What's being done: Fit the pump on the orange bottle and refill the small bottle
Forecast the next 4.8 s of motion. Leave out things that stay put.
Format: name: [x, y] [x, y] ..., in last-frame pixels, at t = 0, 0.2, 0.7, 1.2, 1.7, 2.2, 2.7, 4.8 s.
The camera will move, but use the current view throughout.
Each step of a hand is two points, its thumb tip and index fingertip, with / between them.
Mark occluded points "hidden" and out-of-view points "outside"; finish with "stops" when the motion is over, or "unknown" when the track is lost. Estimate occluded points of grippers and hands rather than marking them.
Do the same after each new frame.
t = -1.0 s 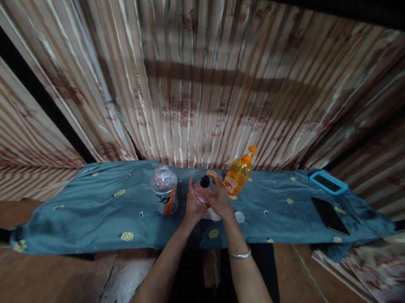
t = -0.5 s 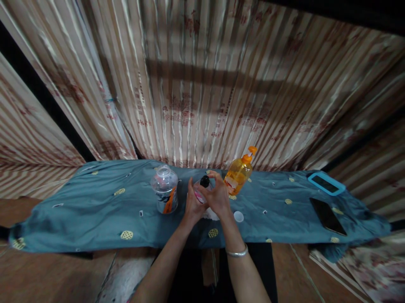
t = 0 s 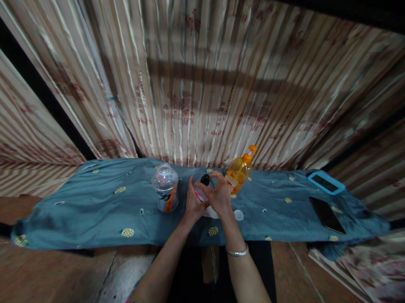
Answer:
small black bottle cap: [205, 179] [205, 179] [205, 179] [230, 183] [244, 207] stops
right hand: [198, 181]/[207, 176] [202, 183]/[203, 176] [201, 182]/[202, 176] [226, 186]/[224, 183] [239, 204]/[242, 202] [243, 208]/[249, 203] [208, 251]/[178, 235] unknown

